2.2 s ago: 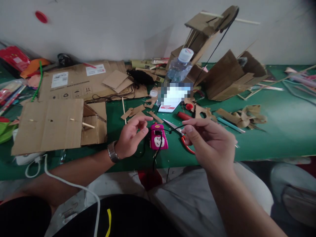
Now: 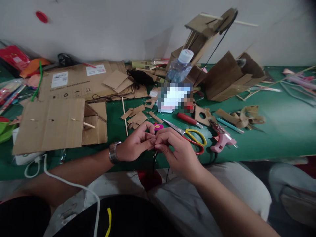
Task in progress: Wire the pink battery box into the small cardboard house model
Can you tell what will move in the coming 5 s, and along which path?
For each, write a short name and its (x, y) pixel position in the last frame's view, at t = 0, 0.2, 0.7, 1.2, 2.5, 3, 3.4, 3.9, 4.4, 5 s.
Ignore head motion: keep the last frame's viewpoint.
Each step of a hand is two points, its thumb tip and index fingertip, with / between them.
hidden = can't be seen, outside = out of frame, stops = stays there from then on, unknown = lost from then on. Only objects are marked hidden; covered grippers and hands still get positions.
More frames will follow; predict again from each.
left hand: (158, 140)/(151, 136) (158, 141)/(151, 136) (156, 141)/(151, 141) (155, 136)/(149, 136) (154, 135)/(147, 131) (157, 139)/(151, 138) (157, 140)/(151, 138) (157, 139)/(149, 137) (158, 139)/(147, 135) (158, 138)/(150, 135)
right hand: (156, 142)/(157, 147) (157, 142)/(156, 146) (158, 139)/(157, 142) (158, 137)/(160, 140) (163, 136)/(162, 139) (158, 138)/(160, 139) (158, 138)/(158, 138) (161, 138)/(158, 138) (162, 138)/(161, 141) (162, 136)/(160, 140)

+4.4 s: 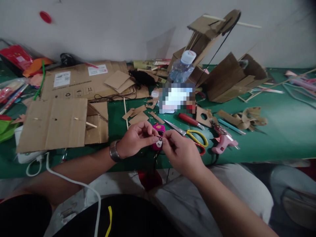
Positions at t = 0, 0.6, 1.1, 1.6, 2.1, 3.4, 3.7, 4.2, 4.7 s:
thin black cord: (160, 138) (160, 136) (160, 138) (159, 137) (158, 135) (159, 135) (156, 133) (150, 145) (154, 134)
left hand: (159, 139)/(148, 135) (159, 139)/(152, 136) (159, 143)/(158, 138) (158, 141)/(158, 140) (156, 134)/(154, 134) (157, 134)/(155, 135) (153, 131)/(152, 132) (152, 130)/(151, 132) (154, 132)/(153, 131)
right hand: (163, 139)/(162, 141) (163, 137)/(161, 141) (161, 139)/(159, 141) (161, 139)/(159, 140) (162, 137)/(159, 138) (163, 136)/(162, 137) (167, 133)/(166, 132) (174, 117)/(173, 117) (154, 139)/(154, 129)

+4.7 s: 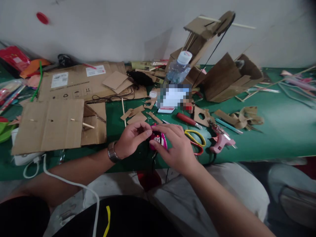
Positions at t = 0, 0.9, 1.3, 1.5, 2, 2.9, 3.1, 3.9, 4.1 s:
thin black cord: (152, 134) (153, 133) (152, 133) (151, 133) (150, 132) (147, 132) (144, 137) (108, 161) (108, 157)
left hand: (152, 132)/(151, 132) (150, 130)/(150, 132) (150, 130)/(149, 132) (149, 128)/(148, 131) (148, 125)/(147, 128) (146, 125)/(145, 130) (145, 126)/(144, 130) (103, 158)/(105, 158) (101, 155)/(104, 155)
right hand: (152, 139)/(152, 129) (158, 135)/(156, 135) (158, 136)/(154, 134) (158, 136)/(154, 134) (158, 136)/(154, 134) (163, 129)/(162, 126) (148, 137)/(150, 129) (109, 164)/(110, 164) (104, 159)/(105, 160)

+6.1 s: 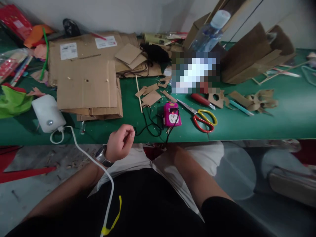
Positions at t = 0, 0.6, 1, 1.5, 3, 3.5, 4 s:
pink hot glue gun: hidden hidden hidden (219, 163) hidden hidden (271, 73)

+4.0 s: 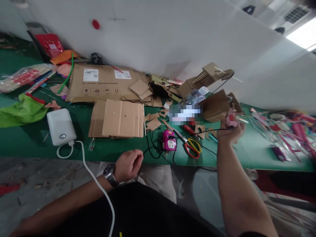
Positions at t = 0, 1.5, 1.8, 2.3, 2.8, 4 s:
thin black cord: (153, 145) (155, 148) (155, 150) (143, 150) stops
pink hot glue gun: (231, 120) (210, 136) (207, 137) stops
left hand: (141, 158)/(143, 158) (139, 149)/(139, 148) (142, 149)/(140, 148) (141, 148)/(139, 149) (139, 146)/(138, 148) (142, 151)/(140, 151)
right hand: (221, 117)/(227, 117) (208, 141)/(211, 145) (174, 165)/(171, 164) (141, 153)/(136, 148) (143, 151)/(140, 148) (144, 154)/(143, 149)

